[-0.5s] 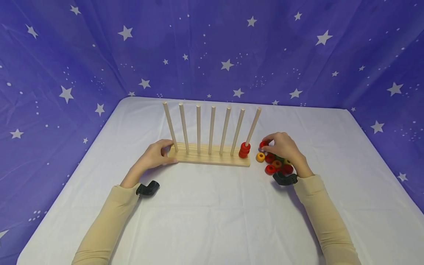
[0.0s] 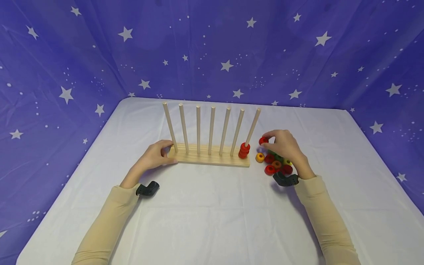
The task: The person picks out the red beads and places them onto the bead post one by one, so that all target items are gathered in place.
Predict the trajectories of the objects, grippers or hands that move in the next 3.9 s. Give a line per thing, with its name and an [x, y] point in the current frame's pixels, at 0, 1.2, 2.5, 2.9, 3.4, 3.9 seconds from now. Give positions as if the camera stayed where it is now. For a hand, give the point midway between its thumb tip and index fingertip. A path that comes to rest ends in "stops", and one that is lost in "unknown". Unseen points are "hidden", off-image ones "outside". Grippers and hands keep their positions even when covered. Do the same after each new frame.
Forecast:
red wooden bead: [264, 141] [268, 118] [263, 111] [262, 109] [261, 108] [258, 112]
right hand: [262, 142] [267, 117] [264, 110] [262, 108] [260, 105] [257, 109]

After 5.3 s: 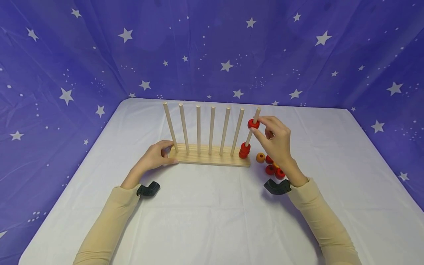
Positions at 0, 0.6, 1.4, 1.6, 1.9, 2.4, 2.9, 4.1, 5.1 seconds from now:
red wooden bead: [254, 124] [250, 133] [247, 141] stops
right hand: [252, 124] [248, 136] [246, 143] [246, 145] [247, 145] [258, 150] [266, 156] [268, 159] [269, 152]

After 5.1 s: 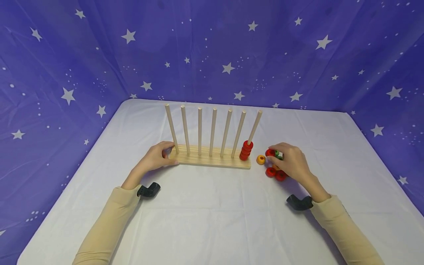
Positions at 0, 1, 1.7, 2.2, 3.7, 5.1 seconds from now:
red wooden bead: [270, 154] [267, 139] [266, 132] [264, 123] [261, 110] [256, 125]
right hand: [269, 154] [266, 140] [265, 132] [263, 122] [259, 109] [253, 124]

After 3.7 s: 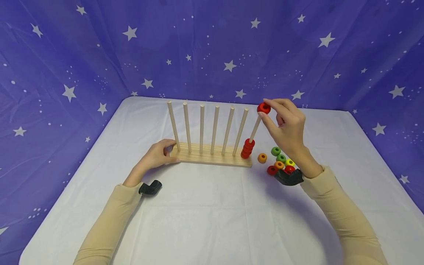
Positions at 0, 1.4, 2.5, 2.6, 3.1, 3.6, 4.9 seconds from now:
red wooden bead: [264, 108] [258, 124] [253, 136] [252, 137] stops
right hand: [261, 107] [255, 122] [250, 138] [250, 139] [249, 141] [258, 144] [272, 167]

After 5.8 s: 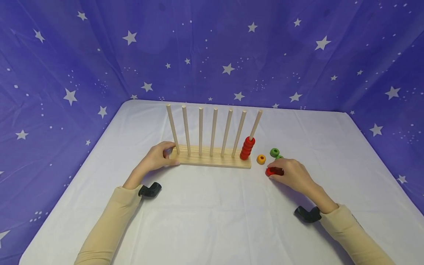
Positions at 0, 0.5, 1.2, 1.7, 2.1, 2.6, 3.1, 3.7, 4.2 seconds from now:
red wooden bead: [270, 172] [271, 170] [272, 162] [270, 153] [270, 144] [268, 131] [268, 119] [265, 115] [262, 111]
right hand: [269, 174] [270, 172] [271, 163] [268, 155] [269, 146] [267, 132] [267, 120] [265, 114] [261, 111]

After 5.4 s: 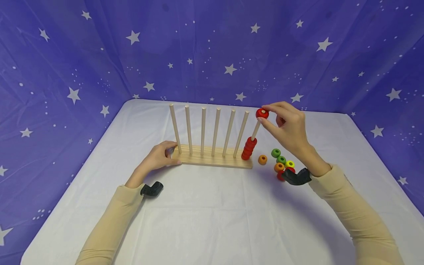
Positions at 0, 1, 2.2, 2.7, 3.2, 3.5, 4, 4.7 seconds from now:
red wooden bead: [262, 113] [260, 119] [255, 131] [254, 135] stops
right hand: [261, 113] [259, 119] [253, 133] [252, 137] [252, 139] [257, 140] [270, 152] [282, 170]

